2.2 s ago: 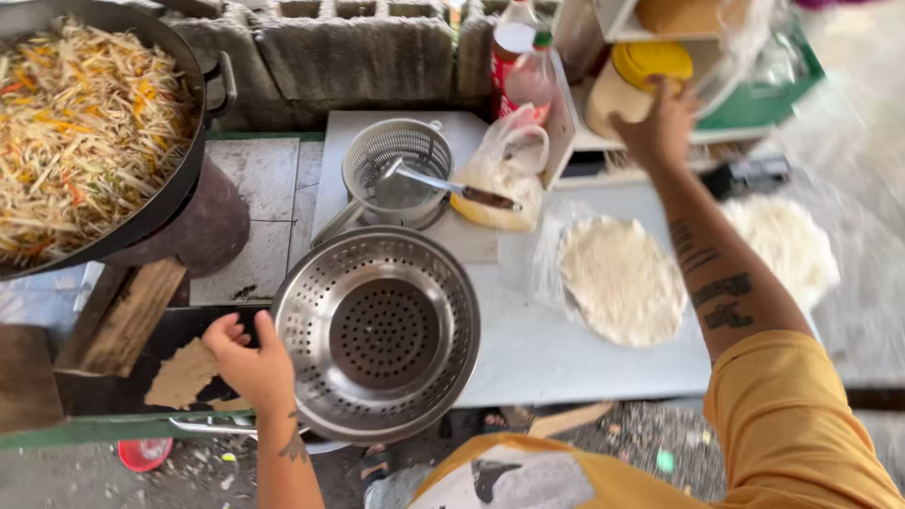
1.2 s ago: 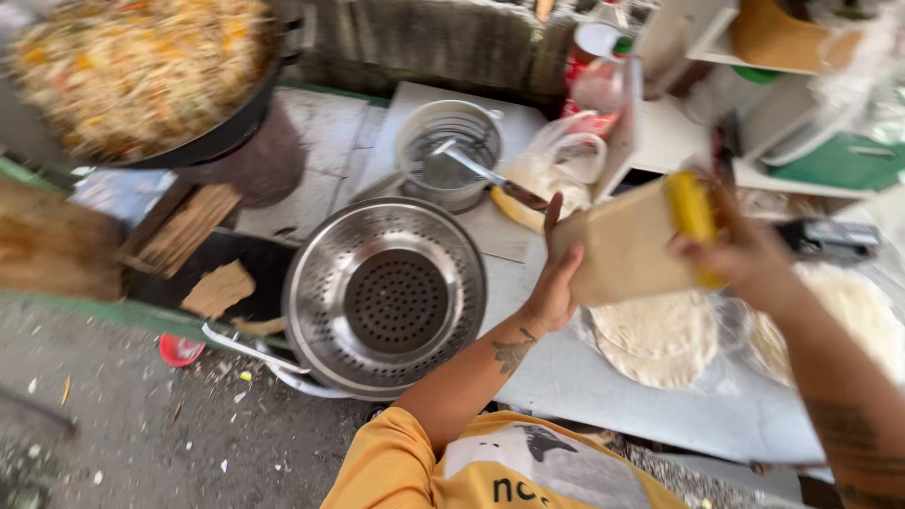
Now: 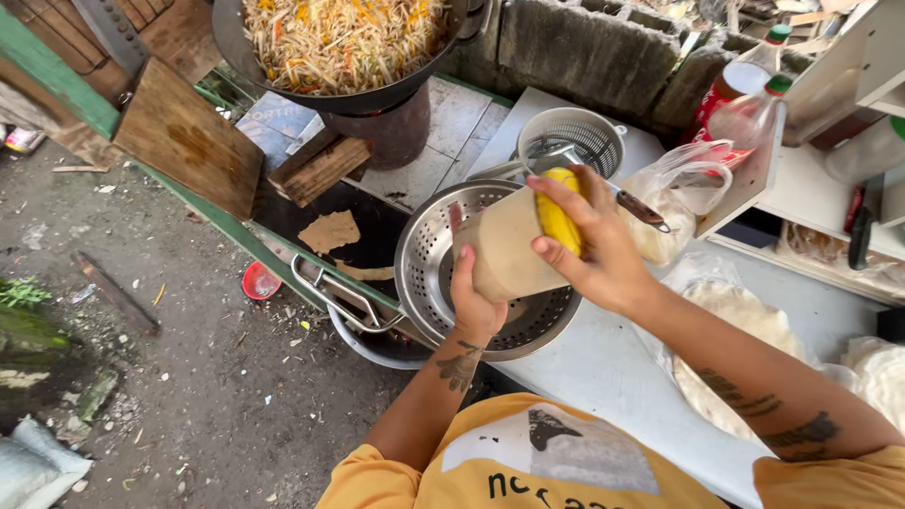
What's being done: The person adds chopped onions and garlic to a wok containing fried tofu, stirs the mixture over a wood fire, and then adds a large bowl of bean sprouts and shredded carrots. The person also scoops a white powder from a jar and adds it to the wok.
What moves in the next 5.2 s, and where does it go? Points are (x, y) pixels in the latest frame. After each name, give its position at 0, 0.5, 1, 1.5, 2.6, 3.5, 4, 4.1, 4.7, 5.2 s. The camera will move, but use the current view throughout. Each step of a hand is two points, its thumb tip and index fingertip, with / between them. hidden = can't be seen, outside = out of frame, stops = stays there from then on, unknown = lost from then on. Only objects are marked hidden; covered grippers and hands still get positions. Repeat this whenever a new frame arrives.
translucent plastic jar of white powder: (512, 245) (506, 240) (510, 272) (505, 253) (413, 232) (317, 158) (285, 182) (279, 190) (301, 173) (336, 175)
yellow jar lid: (561, 215) (561, 226) (552, 265) (662, 181) (598, 322) stops
left hand: (464, 247)/(458, 206) (458, 225)/(471, 183) (485, 225)/(534, 231) (453, 214)/(496, 224) (360, 216)/(409, 216) (259, 148)/(308, 141) (230, 177)/(282, 164) (224, 182)/(277, 169) (249, 165)/(296, 156) (292, 160)/(340, 167)
right hand: (531, 251)/(536, 186) (533, 274)/(533, 212) (546, 333)/(501, 258) (662, 267)/(659, 149) (418, 250)/(403, 243) (272, 75)/(290, 80) outside outside outside (310, 203)/(310, 203)

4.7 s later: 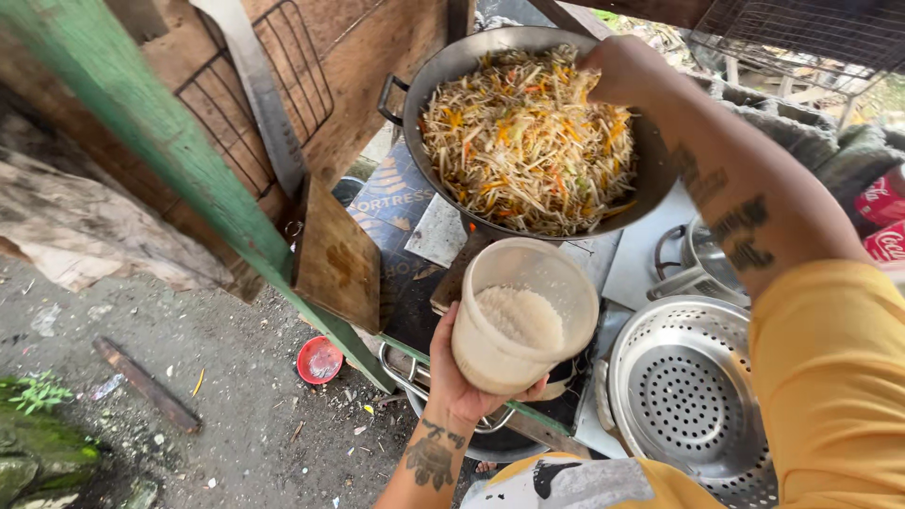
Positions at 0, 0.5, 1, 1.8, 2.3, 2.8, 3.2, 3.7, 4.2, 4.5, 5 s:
translucent plastic jar of white powder: (520, 318) (553, 316) (546, 321) (537, 330) (531, 322) (562, 322) (567, 336) (552, 356) (636, 359) (764, 400) (813, 467)
left hand: (453, 305)/(510, 295) (496, 295)/(555, 304) (485, 296)/(546, 302) (471, 307)/(531, 302) (464, 304)/(523, 297) (500, 302)/(558, 304) (505, 319)/(562, 318) (492, 340)/(551, 335) (586, 344)/(652, 341) (716, 387)/(792, 392) (793, 458)/(843, 451)
right hand: (585, 83)/(584, 64) (576, 380)/(554, 368) (556, 345)/(533, 334) (549, 53)/(549, 50) (618, 11)/(620, 7) (607, 138)/(611, 126) (628, 119)/(639, 115) (594, 116)/(588, 111) (743, 263)/(741, 209) (833, 425)/(837, 397) (812, 506)/(807, 422)

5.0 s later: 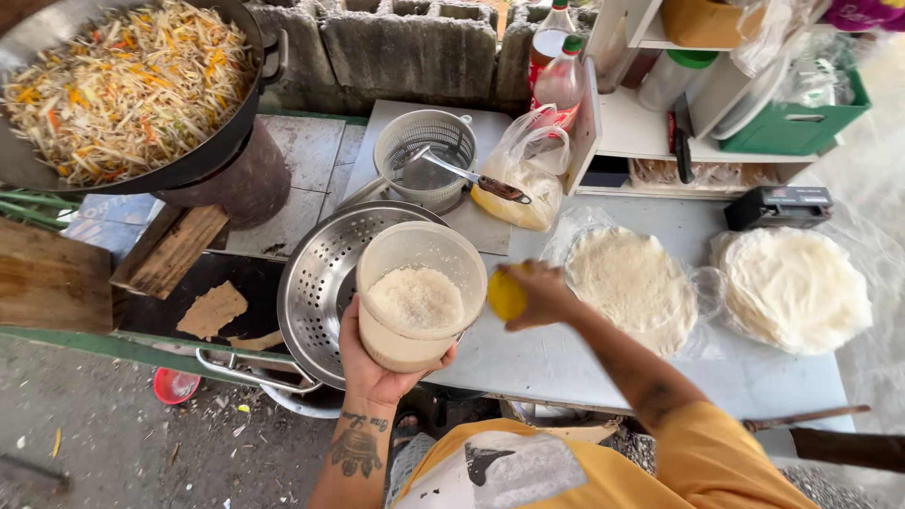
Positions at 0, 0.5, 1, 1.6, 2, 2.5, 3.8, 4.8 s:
translucent plastic jar of white powder: (419, 298) (515, 287) (571, 237) (649, 102) (623, 102) stops
yellow jar lid: (511, 294) (571, 258) (632, 220) (681, 73) (643, 68) stops
left hand: (354, 296)/(411, 275) (462, 253)/(512, 255) (516, 221)/(547, 215) (610, 198)/(589, 181) (606, 256)/(602, 239) (757, 404)/(758, 385) outside outside
right hand: (514, 334)/(501, 268) (575, 336)/(531, 232) (602, 290)/(638, 179) (641, 105)/(709, 49) (661, 192)/(703, 154) outside outside outside

